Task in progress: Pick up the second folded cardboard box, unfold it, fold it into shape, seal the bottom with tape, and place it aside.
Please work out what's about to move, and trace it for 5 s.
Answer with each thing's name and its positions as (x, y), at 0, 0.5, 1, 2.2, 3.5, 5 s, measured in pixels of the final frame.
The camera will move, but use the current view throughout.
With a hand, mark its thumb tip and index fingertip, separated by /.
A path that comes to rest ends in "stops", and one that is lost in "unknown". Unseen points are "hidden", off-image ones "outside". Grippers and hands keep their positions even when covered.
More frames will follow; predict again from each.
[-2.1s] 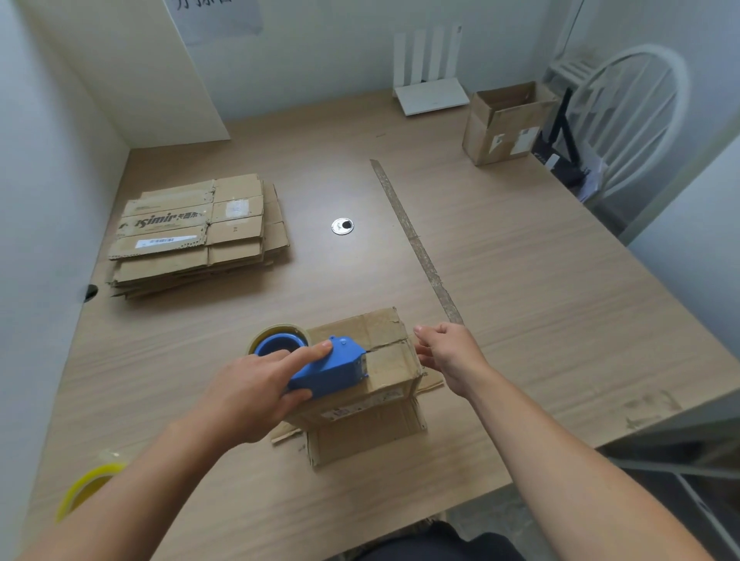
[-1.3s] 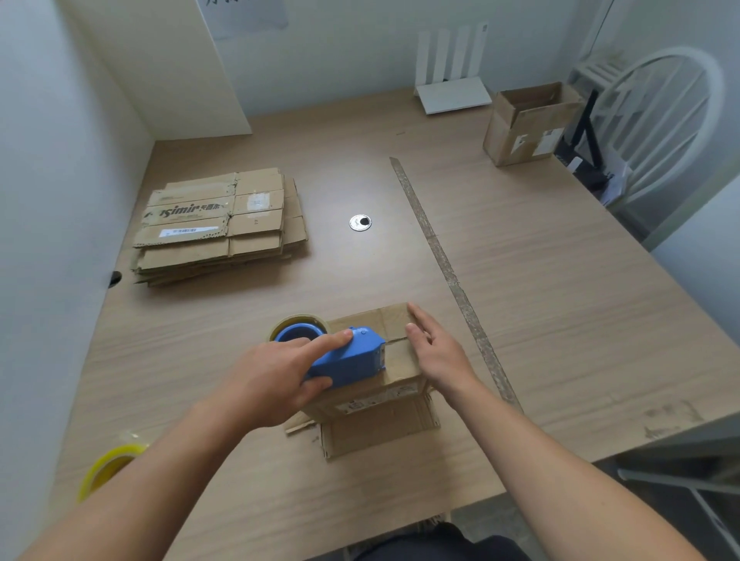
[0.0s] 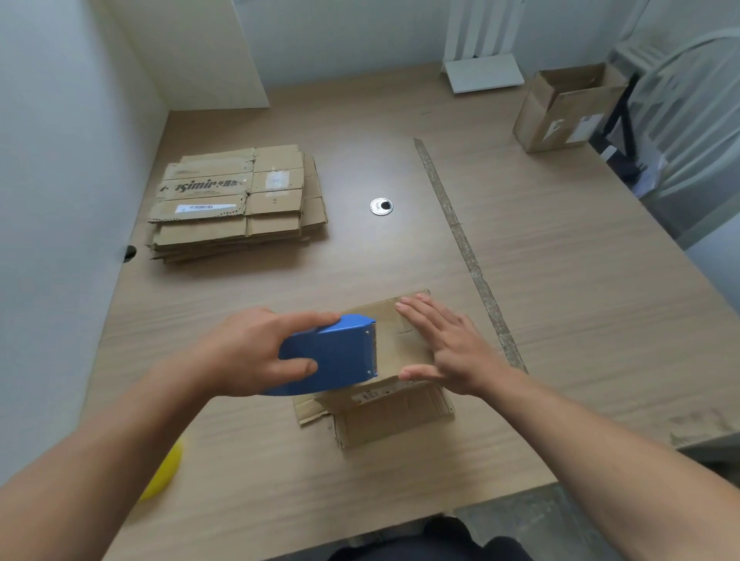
cardboard box with white shipping label: (387, 370) (365, 367) (360, 367) (374, 367) (371, 362) (365, 332)
blue tape dispenser: (324, 355) (225, 377) (235, 380) (268, 399) (285, 392) (255, 385)
left hand: (311, 359)/(338, 313) (225, 378)/(252, 335) (231, 380)/(260, 350) (265, 396)/(287, 366) (294, 380)/(304, 363) (250, 384)/(244, 341)
right hand: (397, 370)/(396, 300) (395, 369)/(383, 319) (393, 368)/(381, 322) (406, 360)/(422, 318) (353, 372)/(349, 330) (343, 375)/(349, 343)

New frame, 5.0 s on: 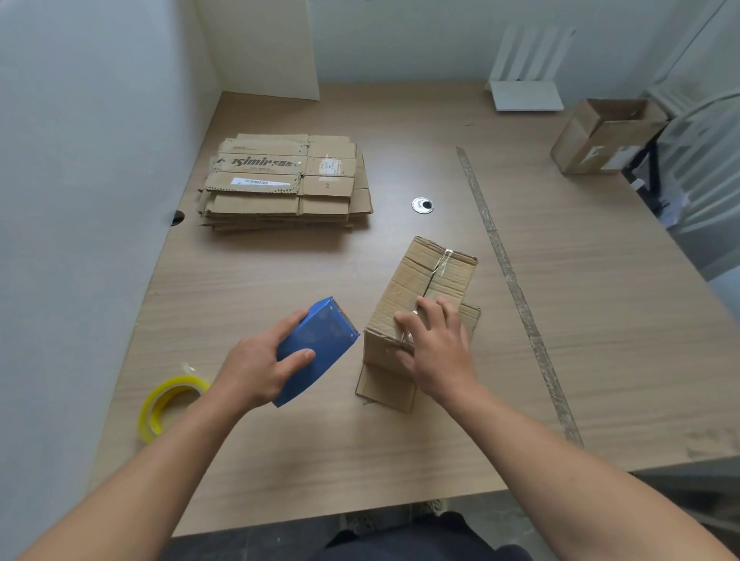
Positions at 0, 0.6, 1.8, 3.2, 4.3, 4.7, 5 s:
cardboard box with white shipping label: (419, 312) (413, 307) (419, 311) (419, 311) (413, 299) stops
blue tape dispenser: (310, 349) (310, 339) (330, 349) (333, 336) (339, 337) (325, 338) (290, 340)
left hand: (306, 348)/(303, 307) (308, 357)/(318, 311) (322, 353)/(351, 308) (346, 330)/(366, 307) (349, 331)/(368, 303) (331, 335)/(351, 302) (301, 336)/(316, 306)
right hand: (391, 351)/(399, 322) (413, 348)/(402, 312) (483, 340)/(486, 355) (444, 345)/(450, 344) (420, 338)/(407, 310) (414, 332)/(407, 304) (414, 335)/(404, 304)

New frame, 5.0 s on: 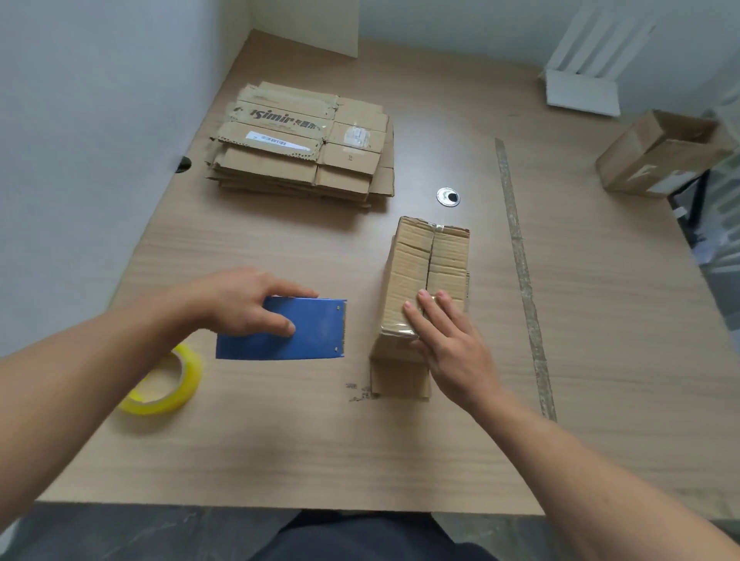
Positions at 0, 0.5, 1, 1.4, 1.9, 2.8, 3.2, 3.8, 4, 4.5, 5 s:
cardboard box with white shipping label: (420, 298) (421, 298) (421, 301) (421, 310) (424, 318) (451, 330) (411, 318) (408, 323) stops
blue tape dispenser: (283, 329) (343, 322) (338, 316) (345, 322) (316, 327) (313, 321) (310, 324) (331, 348) (335, 356) (353, 374) (310, 369)
left hand: (295, 327)/(318, 294) (345, 311)/(361, 289) (357, 314)/(359, 306) (343, 325)/(353, 304) (318, 313)/(320, 272) (308, 315)/(312, 266) (305, 326)/(313, 277) (316, 368)/(338, 328) (320, 377)/(346, 337) (334, 385)/(367, 331) (326, 365)/(350, 333)
right hand: (416, 342)/(413, 307) (409, 337)/(409, 303) (397, 332)/(405, 303) (385, 340)/(409, 316) (423, 361)/(414, 320) (371, 326)/(392, 289) (395, 351)/(399, 308) (388, 349)/(385, 301) (383, 342)/(375, 331) (410, 343)/(412, 353) (455, 350)/(465, 370)

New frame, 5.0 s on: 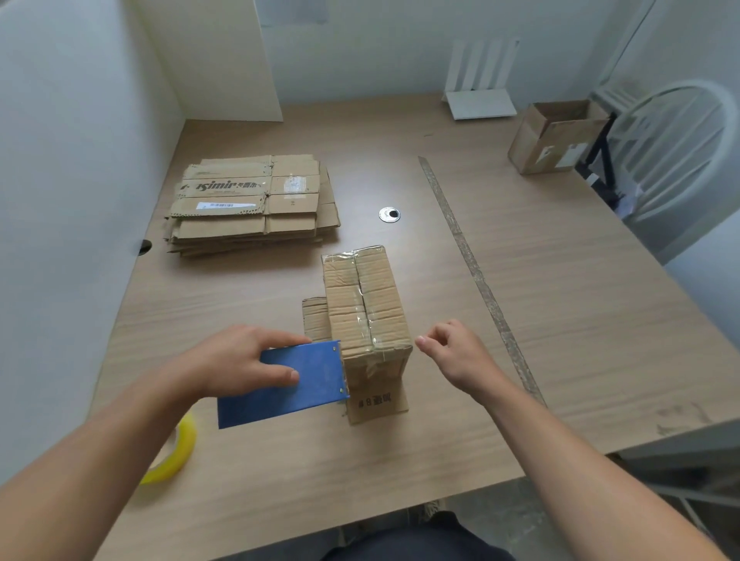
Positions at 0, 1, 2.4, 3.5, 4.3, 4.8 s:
cardboard box with white shipping label: (368, 324) (368, 324) (353, 283) (343, 283) (350, 288) (365, 297)
blue tape dispenser: (286, 383) (287, 362) (288, 345) (296, 336) (265, 373) (257, 374)
left hand: (296, 373)/(316, 345) (301, 354)/(315, 331) (299, 343)/(312, 307) (301, 320)/(301, 306) (277, 391)/(266, 347) (328, 323)/(316, 318)
right hand: (416, 338)/(428, 352) (401, 343)/(407, 321) (349, 328)/(330, 299) (337, 330)/(324, 298) (358, 340)/(340, 299) (350, 328)/(340, 296)

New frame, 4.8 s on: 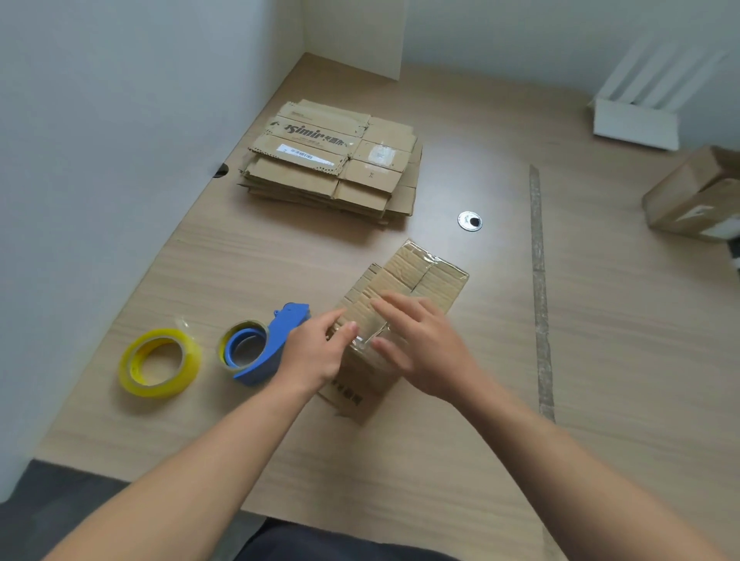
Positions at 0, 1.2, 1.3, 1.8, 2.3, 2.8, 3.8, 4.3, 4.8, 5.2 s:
cardboard box with white shipping label: (399, 318) (403, 340) (402, 341) (397, 338) (398, 339) (400, 341) (395, 340) (401, 339) (420, 315) (413, 318)
left hand: (353, 322)/(345, 309) (353, 304)/(337, 282) (351, 308)/(334, 286) (389, 324)/(326, 284) (351, 315)/(338, 286) (362, 327)/(332, 290) (379, 327)/(336, 305) (368, 320)/(345, 310) (357, 320)/(360, 292) (359, 310)/(345, 288)
right hand: (371, 340)/(375, 300) (463, 297)/(463, 316) (467, 297)/(467, 316) (408, 328)/(467, 291) (440, 315)/(456, 292) (453, 320)/(470, 297) (417, 327)/(456, 320) (452, 327)/(452, 335) (489, 311)/(497, 297) (473, 330)/(474, 309)

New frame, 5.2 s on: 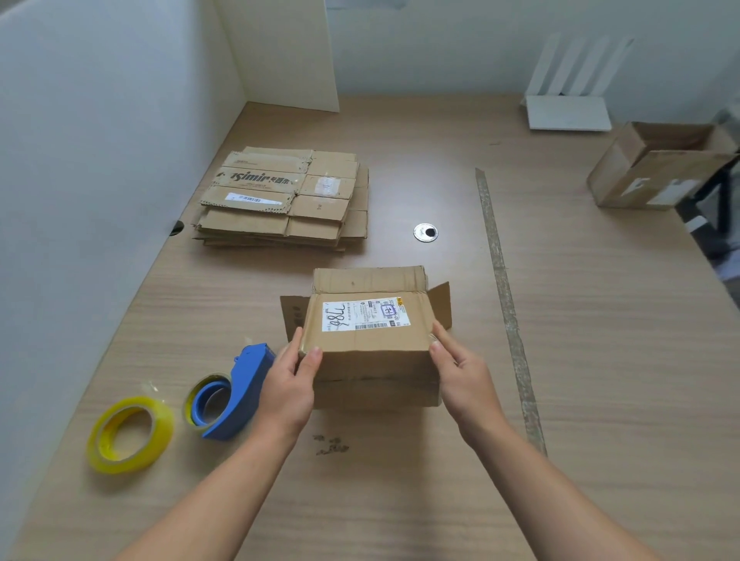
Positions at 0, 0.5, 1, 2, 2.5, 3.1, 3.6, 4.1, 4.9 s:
cardboard box with white shipping label: (372, 341) (372, 341) (370, 343) (392, 284) (363, 264) (380, 304) (386, 313) (375, 349) (374, 341)
left hand: (315, 344)/(301, 324) (307, 338)/(306, 326) (321, 361)/(314, 337) (344, 327)/(324, 278) (345, 279)/(324, 252) (319, 288)/(314, 263) (330, 335)/(312, 297) (326, 376)/(315, 350) (320, 363)/(310, 312)
right hand: (432, 342)/(431, 321) (430, 333)/(431, 323) (422, 356)/(426, 334) (476, 262)/(469, 260) (456, 304)/(453, 311) (465, 301)/(444, 301) (453, 309)/(448, 300) (468, 337)/(446, 335) (433, 276)/(437, 290)

